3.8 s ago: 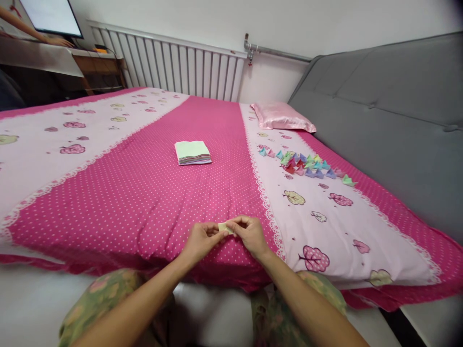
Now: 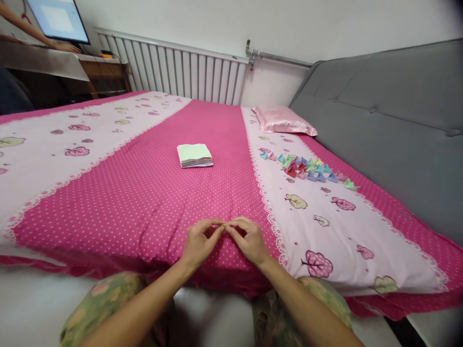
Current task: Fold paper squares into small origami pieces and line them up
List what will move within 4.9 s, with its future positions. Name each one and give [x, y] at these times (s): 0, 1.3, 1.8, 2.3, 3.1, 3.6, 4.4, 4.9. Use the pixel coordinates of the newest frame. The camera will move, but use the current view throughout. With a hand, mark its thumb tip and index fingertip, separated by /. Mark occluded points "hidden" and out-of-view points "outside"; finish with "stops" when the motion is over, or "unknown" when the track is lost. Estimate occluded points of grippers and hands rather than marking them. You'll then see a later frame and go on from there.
left hand: [223, 228]/[225, 225] [225, 228]/[225, 226] [220, 222]/[219, 221] [215, 222]/[215, 220] [217, 229]/[221, 226] stops

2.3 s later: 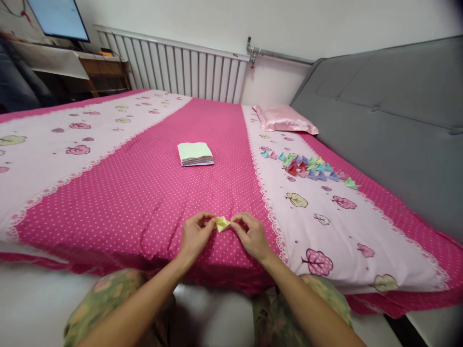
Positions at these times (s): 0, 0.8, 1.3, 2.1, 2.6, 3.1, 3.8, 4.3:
left hand: [216, 220]/[215, 218] [217, 227]/[221, 224] [220, 227]/[223, 225] [220, 225]/[223, 223] stops
right hand: [234, 223]/[231, 223] [234, 226]/[232, 226] [234, 226]/[231, 224] [236, 228]/[231, 225] [233, 232]/[225, 226] stops

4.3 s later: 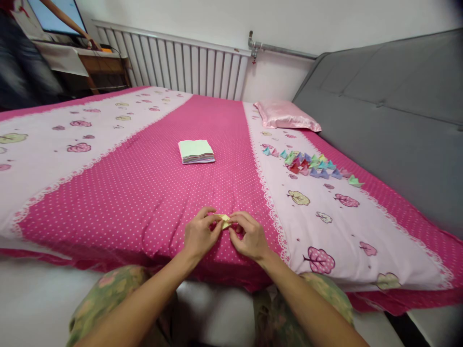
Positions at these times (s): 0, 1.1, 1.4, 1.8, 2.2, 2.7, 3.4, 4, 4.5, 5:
left hand: [221, 221]/[222, 219] [221, 221]/[223, 219] [222, 222]/[223, 219] [222, 223]/[224, 221] [223, 223]/[225, 222] [223, 222]/[224, 223] [220, 223]/[223, 223] [221, 224]/[228, 220] [225, 220]/[221, 203] [237, 228]/[238, 208]
right hand: [233, 229]/[228, 222] [232, 230]/[226, 222] [231, 230]/[226, 222] [231, 230]/[226, 224] [231, 230]/[226, 221] [231, 230]/[227, 225] [229, 228]/[224, 224] [230, 226]/[226, 223] [231, 218]/[228, 215] [236, 218]/[233, 213]

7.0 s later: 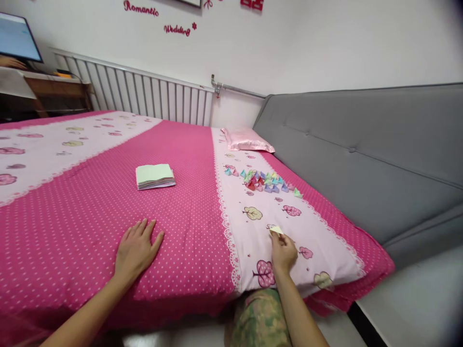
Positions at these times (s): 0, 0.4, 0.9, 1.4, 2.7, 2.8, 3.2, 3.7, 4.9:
yellow origami boat: [276, 229] [287, 217] [295, 195] [290, 190] [291, 190] [292, 189] [289, 195] stops
left hand: [162, 233]/[154, 220] [197, 209]/[190, 198] [225, 195]/[220, 189] [222, 197]/[218, 191] [223, 197]/[219, 193] [223, 197]/[219, 193] [223, 197]/[219, 192] [202, 183]/[199, 175] [163, 182]/[163, 181]
right hand: [275, 233]/[277, 235] [281, 218]/[282, 220] [293, 196]/[295, 198] [292, 192]/[296, 193] [292, 194]/[297, 189] [292, 194]/[297, 189] [294, 195]/[302, 189] [236, 162]/[244, 153] [206, 179]/[211, 174]

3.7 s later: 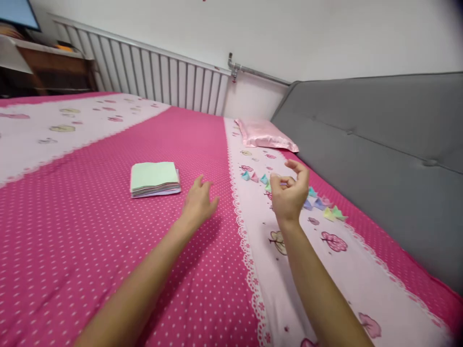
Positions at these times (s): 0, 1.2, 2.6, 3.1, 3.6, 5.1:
pale green paper square: [154, 174] [154, 174] [154, 178] [154, 178] [154, 178] [213, 203]
left hand: [217, 196]/[212, 183] [164, 186]/[165, 185] [165, 186]/[161, 183] [164, 186]/[162, 183] [162, 187]/[161, 183] [229, 218]/[230, 213]
right hand: [275, 173]/[288, 161] [222, 187]/[228, 181] [221, 187]/[228, 180] unknown

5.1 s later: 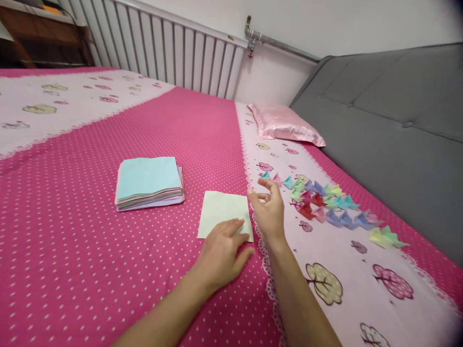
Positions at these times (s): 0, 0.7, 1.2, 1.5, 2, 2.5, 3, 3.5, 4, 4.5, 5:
left hand: [251, 247]/[250, 236] [220, 228]/[217, 206] [222, 227]/[210, 203] [212, 218]/[203, 201] [224, 230]/[227, 207] [224, 231]/[223, 208] [224, 232]/[220, 211] stops
right hand: [252, 188]/[259, 179] [212, 215]/[215, 197] [228, 206]/[237, 193] [249, 196]/[264, 189] [203, 224]/[204, 198] [211, 213]/[208, 200] [215, 210]/[219, 196] [222, 207]/[231, 194] unknown

